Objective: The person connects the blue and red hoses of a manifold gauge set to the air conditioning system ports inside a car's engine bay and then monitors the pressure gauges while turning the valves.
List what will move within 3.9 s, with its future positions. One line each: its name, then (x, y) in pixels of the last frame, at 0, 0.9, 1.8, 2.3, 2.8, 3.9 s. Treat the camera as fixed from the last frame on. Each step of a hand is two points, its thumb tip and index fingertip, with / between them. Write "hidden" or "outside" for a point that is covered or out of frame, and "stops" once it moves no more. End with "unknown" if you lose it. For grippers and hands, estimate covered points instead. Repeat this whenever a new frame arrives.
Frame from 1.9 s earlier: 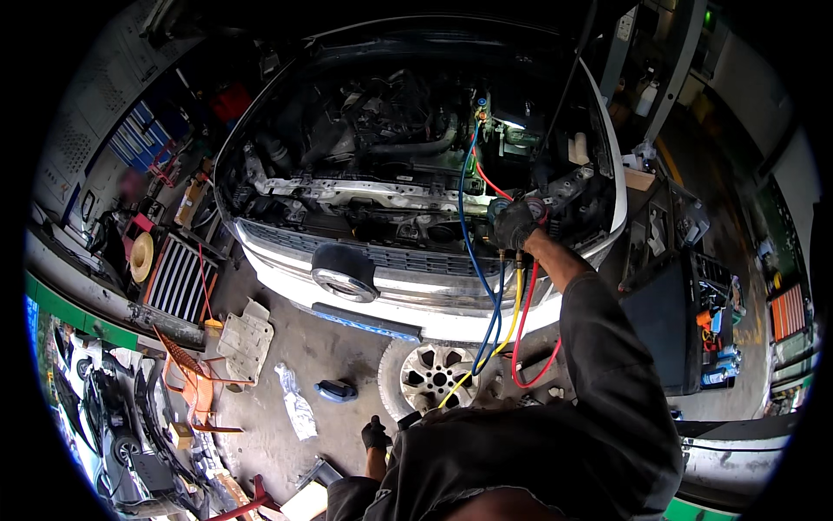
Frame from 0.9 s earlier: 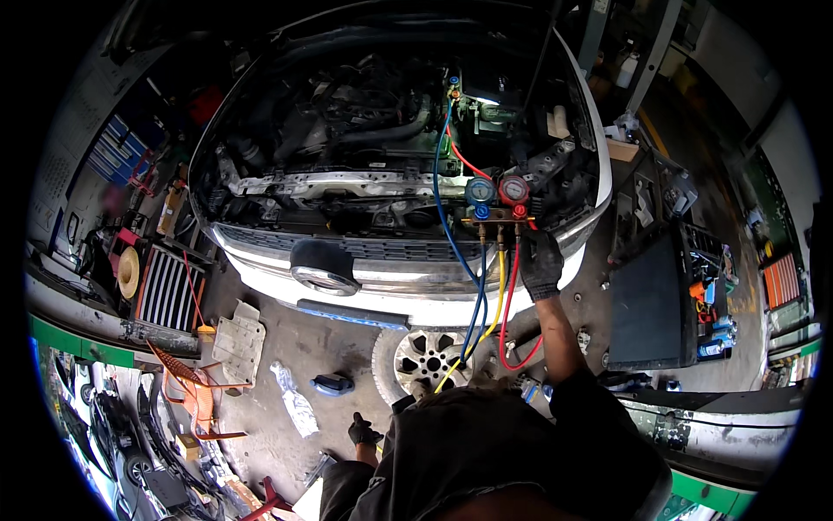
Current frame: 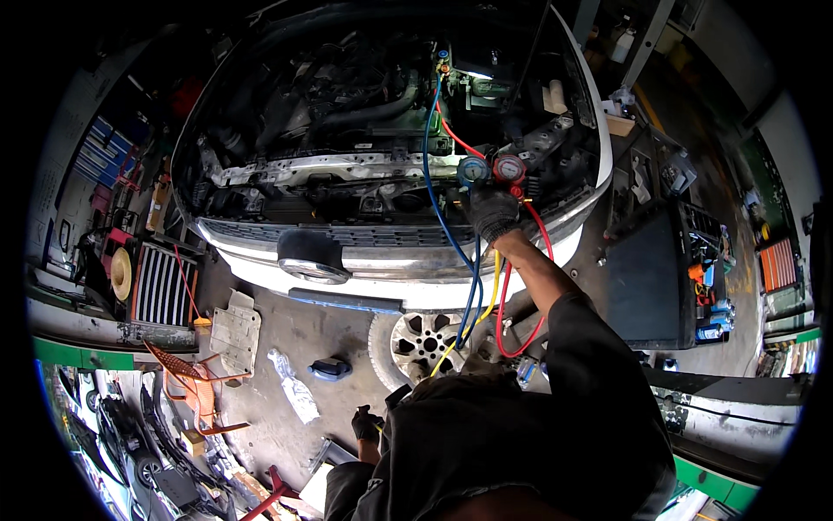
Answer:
yellow charging hose: (449, 352) (451, 349) (457, 341) (465, 339) (479, 320) (467, 330)
left hand: (359, 404)/(369, 406) (365, 403)/(375, 410) (372, 414)/(383, 419) (384, 430)/(395, 437) (382, 389)/(389, 394) (383, 386)/(391, 396)
right hand: (461, 198)/(478, 190) (466, 194)/(478, 184) (536, 182)/(540, 177) (532, 185)/(535, 180) (536, 184)/(541, 177) (538, 184)/(543, 176)

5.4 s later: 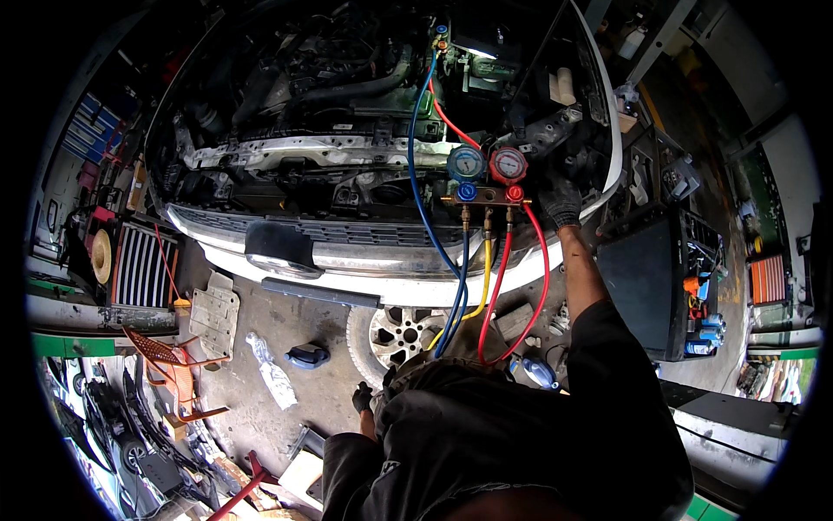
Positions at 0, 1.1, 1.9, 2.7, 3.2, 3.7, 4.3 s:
yellow charging hose: (449, 327) (445, 332) (455, 325) (449, 328) (448, 330) (446, 330) (432, 334)
left hand: (361, 378)/(370, 387) (364, 377)/(372, 387) (374, 385)/(374, 389) (371, 381)/(374, 386) (371, 383)/(374, 389) (370, 378)/(373, 385) (342, 339)/(344, 342)

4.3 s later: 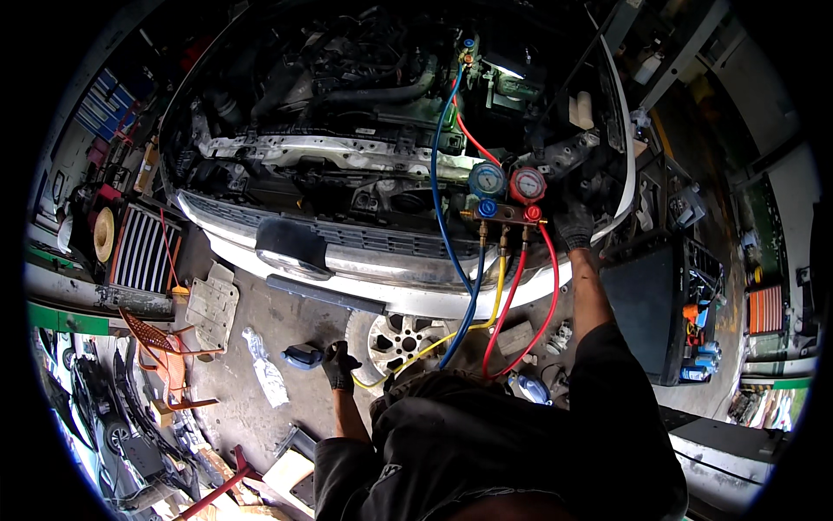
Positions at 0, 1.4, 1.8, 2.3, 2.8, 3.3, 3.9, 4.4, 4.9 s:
yellow charging hose: (435, 345) (407, 318) (404, 332) (400, 327) (399, 336) (399, 334) (399, 335) (402, 337) (409, 336)
left hand: (344, 344)/(346, 347) (299, 190)/(288, 201) (303, 190)/(290, 202) (305, 188)/(294, 201) (306, 186)/(296, 196) (305, 186)/(296, 196) (308, 183)/(298, 197) stops
right hand: (554, 201)/(561, 192) (553, 205)/(560, 197) (554, 203)/(560, 197) (506, 187)/(522, 187) (470, 206)/(490, 200) stops

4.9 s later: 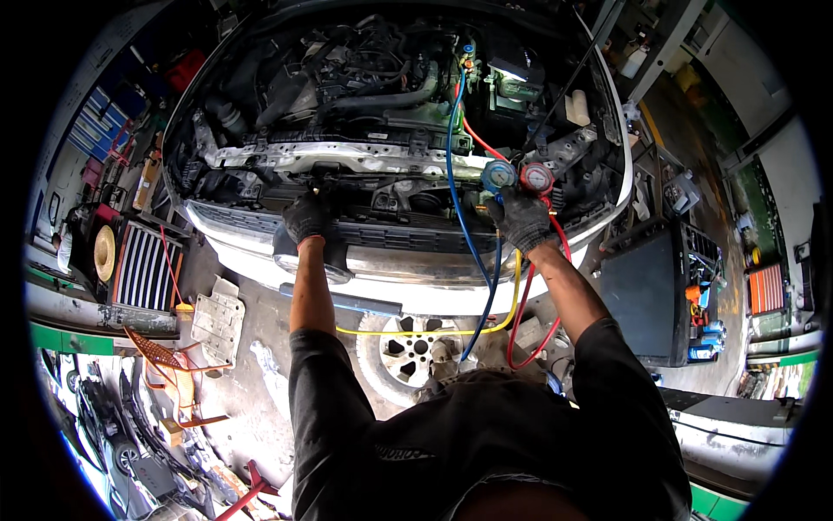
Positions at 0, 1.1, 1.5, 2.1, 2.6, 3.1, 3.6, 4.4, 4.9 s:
yellow charging hose: (429, 333) (491, 282) (491, 312) (431, 327) (424, 318) (465, 319) (424, 318) stops
right hand: (490, 202)/(506, 195) (481, 349)/(476, 331) (504, 372)/(499, 352) (585, 183)/(589, 178) (579, 193)/(582, 186) stops

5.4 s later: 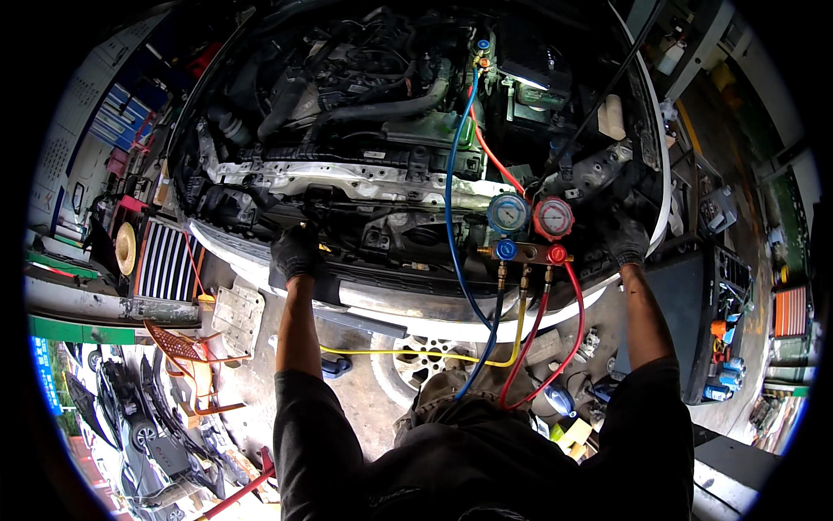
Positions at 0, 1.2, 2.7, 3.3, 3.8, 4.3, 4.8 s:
yellow charging hose: (424, 353) (424, 353) (428, 354) (423, 341) (436, 303) (438, 305) (421, 349)
left hand: (311, 223)/(304, 234) (312, 221)/(304, 233) (313, 221)/(306, 234) (315, 226)/(308, 239) (316, 241)/(312, 241) (312, 235)/(308, 241) (321, 227)/(315, 235)
right hand: (604, 220)/(613, 210) (606, 220)/(614, 209) (607, 219)/(614, 209) (612, 227)/(618, 214) (631, 246)/(635, 230) (633, 251)/(637, 237) (614, 232)/(621, 217)

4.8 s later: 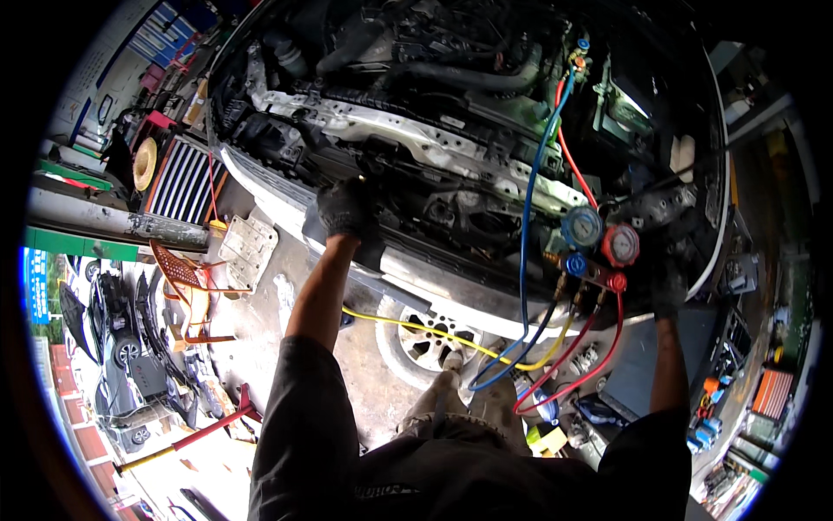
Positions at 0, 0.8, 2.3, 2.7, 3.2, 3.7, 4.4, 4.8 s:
left hand: (372, 185)/(362, 192) (356, 187)/(346, 183) (362, 178)/(350, 174) (358, 179)/(345, 179) (361, 173)/(345, 179) (357, 177)/(349, 180) (354, 179)/(347, 182) (361, 176)/(348, 183)
right hand: (655, 268)/(665, 255) (660, 258)/(670, 243) (656, 254)/(668, 241) stops

